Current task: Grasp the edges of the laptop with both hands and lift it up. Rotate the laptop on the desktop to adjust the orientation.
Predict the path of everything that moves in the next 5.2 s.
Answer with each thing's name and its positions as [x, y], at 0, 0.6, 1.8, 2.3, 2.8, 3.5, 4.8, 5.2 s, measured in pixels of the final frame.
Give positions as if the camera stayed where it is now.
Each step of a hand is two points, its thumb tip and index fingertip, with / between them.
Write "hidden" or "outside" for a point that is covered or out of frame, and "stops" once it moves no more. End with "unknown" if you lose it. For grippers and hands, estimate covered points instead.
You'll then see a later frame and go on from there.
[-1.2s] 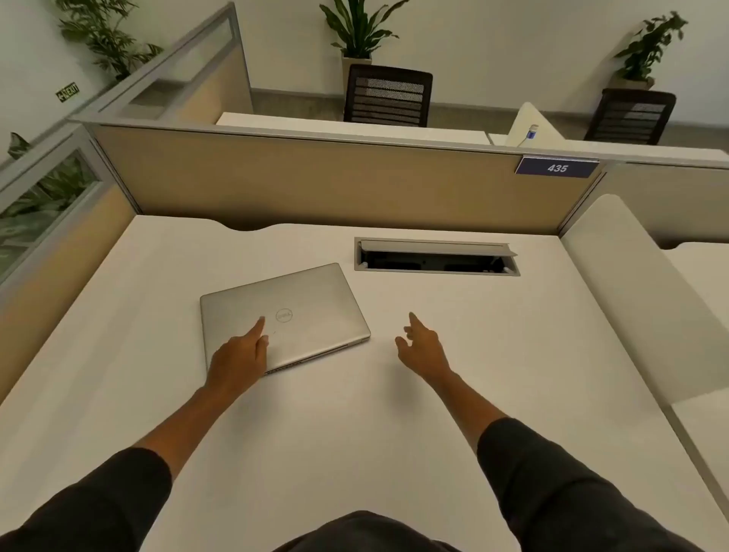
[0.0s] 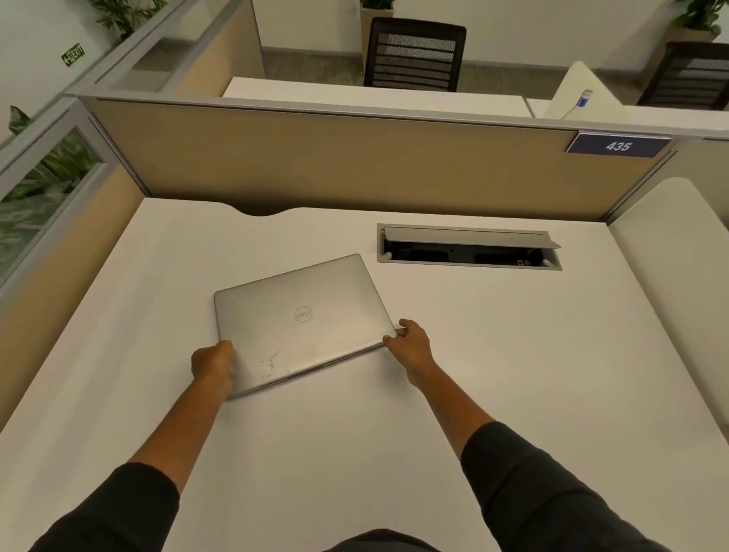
silver Dell laptop: [303, 318] [336, 331] [359, 332] [360, 333] [359, 333] [368, 339] [386, 333] [386, 334]
left hand: [228, 352]/[231, 357] [286, 394]/[288, 392] [319, 383]/[300, 397] [304, 333]/[304, 334] [306, 325]/[305, 327] [310, 351]/[314, 363] [325, 339]/[335, 349] [307, 314]/[293, 315]
right hand: [387, 339]/[403, 323] [411, 317]/[424, 299] [416, 307]/[426, 290] [406, 354]/[423, 334] [407, 350]/[413, 341] [416, 313]/[419, 324] [415, 313]/[428, 297] [436, 352]/[469, 337]

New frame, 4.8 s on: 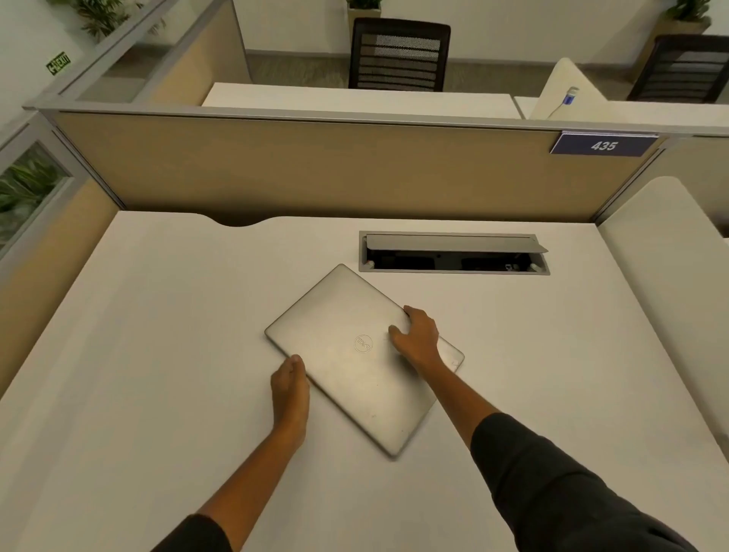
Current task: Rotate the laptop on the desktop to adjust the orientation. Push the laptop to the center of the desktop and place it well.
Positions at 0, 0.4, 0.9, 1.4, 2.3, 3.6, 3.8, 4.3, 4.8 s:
silver Dell laptop: [363, 349] [364, 349] [365, 349] [365, 348] [374, 337] [378, 329] stops
left hand: [299, 358]/[310, 368] [282, 330]/[269, 331] [303, 314]/[293, 307] [306, 307]/[297, 306] [298, 322]/[301, 330] [294, 315]/[304, 325] [295, 315]/[307, 325] [305, 320]/[298, 331] [345, 368]/[322, 334]
right hand: [394, 327]/[409, 308] [417, 367]/[452, 350] [421, 380]/[454, 370] [427, 371]/[457, 366] [441, 313]/[467, 311] [439, 301]/[462, 295] [439, 302]/[461, 296] [436, 307]/[460, 296] [422, 344]/[448, 315]

